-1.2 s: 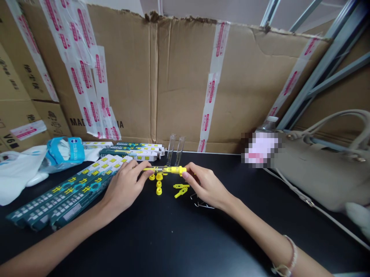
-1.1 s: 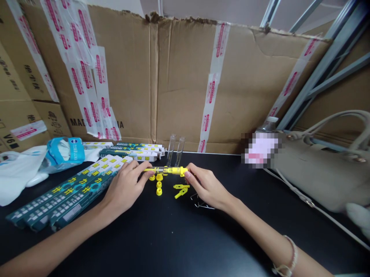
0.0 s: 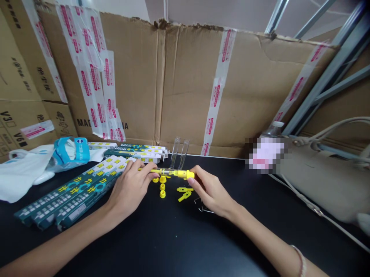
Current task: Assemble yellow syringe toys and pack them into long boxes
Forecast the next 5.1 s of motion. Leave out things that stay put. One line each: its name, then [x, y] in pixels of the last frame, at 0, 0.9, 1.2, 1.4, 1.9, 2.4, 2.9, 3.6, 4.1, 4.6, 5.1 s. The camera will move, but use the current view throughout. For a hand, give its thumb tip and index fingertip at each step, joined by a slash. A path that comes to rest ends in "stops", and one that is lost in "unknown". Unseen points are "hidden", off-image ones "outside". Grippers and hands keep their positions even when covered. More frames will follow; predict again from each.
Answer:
yellow and clear syringe toy: [164, 172] [163, 170] [163, 171] [164, 170] [163, 172] [163, 172] [164, 171] [150, 200] [148, 201] [147, 201] [152, 196]
left hand: [154, 172]/[156, 170] [155, 171]/[156, 166] [156, 170]/[156, 166] [157, 171]/[156, 166] [157, 172]/[158, 167] [155, 171]/[157, 167] [160, 175]/[157, 168] [177, 200]/[179, 184] [173, 195]/[176, 183] [171, 196]/[170, 192] [174, 190]/[174, 189]
right hand: [189, 178]/[193, 185] [196, 170]/[194, 183] [194, 171]/[194, 184] [194, 170]/[194, 183] [195, 169]/[201, 191] [194, 170]/[199, 190] [189, 172]/[185, 167] [173, 194]/[177, 189] [175, 190]/[173, 184] [175, 191]/[174, 188] [180, 184]/[174, 182]

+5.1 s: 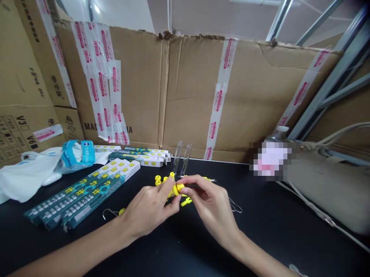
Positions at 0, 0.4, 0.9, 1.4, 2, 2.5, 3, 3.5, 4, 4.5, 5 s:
yellow and clear syringe toy: [155, 199] [158, 186] [147, 186] [149, 186] [149, 189] [157, 200] [154, 203] [154, 205] stops
bent metal wire loop: hidden hidden [211, 213] [211, 213] [211, 213] [211, 210] [212, 201] [219, 197] [195, 197] [193, 198] [191, 198]
left hand: [176, 194]/[177, 193] [175, 177]/[169, 177] [153, 163]/[154, 168] [159, 166]/[158, 165] [167, 175]/[165, 173] [180, 202]/[179, 193] [173, 201]/[172, 198] [175, 205]/[176, 199] [175, 203]/[176, 200] [177, 204]/[176, 203] [176, 205]/[182, 195]
right hand: [183, 187]/[177, 185] [175, 168]/[167, 168] [148, 155]/[146, 163] [158, 159]/[144, 158] [168, 163]/[173, 167] [204, 204]/[204, 205] [204, 191]/[203, 197] [206, 181]/[208, 191] [192, 185]/[190, 195] stops

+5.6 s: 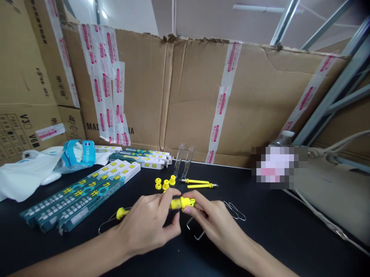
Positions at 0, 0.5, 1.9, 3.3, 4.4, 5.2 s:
yellow and clear syringe toy: [156, 208] [158, 209] [157, 211] [156, 212] [155, 215] [154, 215]
bent metal wire loop: [196, 229] hidden [195, 220] [191, 213] [192, 218] [190, 218]
left hand: [174, 212]/[181, 197] [174, 207]/[179, 202] [180, 214]/[176, 211] [180, 210]/[177, 211] [183, 214]/[175, 215] [183, 213]/[178, 214]
right hand: [184, 206]/[181, 206] [192, 206]/[179, 200] [188, 206]/[180, 205] [192, 199]/[184, 202] [199, 209]/[181, 203] [195, 203]/[185, 211]

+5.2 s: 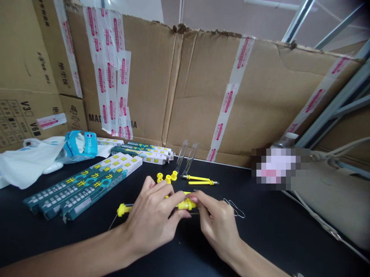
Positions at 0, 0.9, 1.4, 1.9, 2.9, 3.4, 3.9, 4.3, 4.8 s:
yellow and clear syringe toy: [157, 208] [156, 214] [156, 213] [155, 222] [151, 198] [154, 207] [156, 208] [155, 204] [178, 196]
bent metal wire loop: [194, 212] hidden hidden hidden [190, 204] [199, 205] [198, 206] [197, 207] [196, 187]
left hand: [185, 207]/[180, 208] [178, 210]/[180, 213] [180, 209]/[179, 213] [180, 223]/[175, 220] [171, 190]/[172, 200] [185, 208]/[176, 212] [187, 213]/[179, 210] [176, 203]/[181, 205] [178, 201]/[172, 202]
right hand: [198, 198]/[188, 205] [199, 207]/[189, 215] [199, 207]/[188, 213] [195, 215]/[183, 214] [185, 206]/[181, 189] [183, 203]/[185, 206] [183, 198]/[176, 201] [182, 201]/[185, 218] [204, 180]/[203, 192]

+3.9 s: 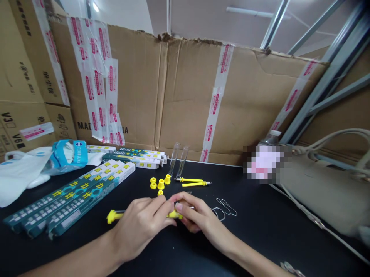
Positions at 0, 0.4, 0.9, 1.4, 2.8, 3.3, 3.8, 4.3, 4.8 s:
yellow and clear syringe toy: [147, 215] [147, 211] [171, 201] [173, 187] [199, 183] [223, 147] [221, 105] [223, 131] [211, 157]
bent metal wire loop: [189, 209] [188, 210] [188, 190] [181, 182] [207, 169] [236, 130] [242, 94] [238, 121] [222, 150]
long teal and white box: [131, 161] [131, 161] [131, 161] [131, 161] [131, 129] [107, 177] [123, 184] [128, 179] [136, 190]
left hand: [178, 217]/[171, 215] [168, 208]/[173, 209] [171, 206]/[166, 207] [173, 194]/[168, 205] [143, 132]/[141, 119] [156, 153]/[174, 133] [165, 163]/[174, 146] [163, 159]/[174, 148] [163, 172]/[178, 161]
right hand: [174, 203]/[169, 206] [173, 205]/[178, 222] [194, 183]/[195, 194] [198, 179]/[181, 174] [207, 168]/[201, 170] [238, 129]/[223, 132] [236, 84]/[222, 94] [224, 125]/[220, 119] [218, 151]/[214, 148]

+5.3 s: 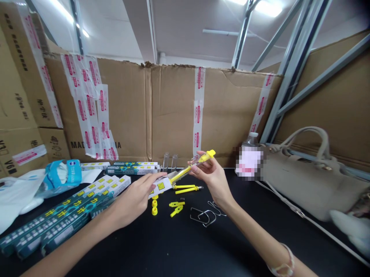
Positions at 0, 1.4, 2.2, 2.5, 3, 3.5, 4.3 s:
long teal and white box: [132, 202] [136, 201] [134, 201] [134, 201] [127, 202] [104, 212] [102, 212]
left hand: [154, 185]/[168, 175] [153, 186]/[165, 171] [147, 194]/[166, 176] [148, 194]/[165, 177] [147, 193]/[163, 178] [130, 177]/[132, 170] [118, 196]/[122, 186]
right hand: [192, 166]/[197, 155] [174, 187]/[175, 175] [171, 189]/[169, 179] [175, 182]/[173, 178] [171, 191]/[163, 184] [174, 192]/[164, 181] [183, 182]/[174, 179]

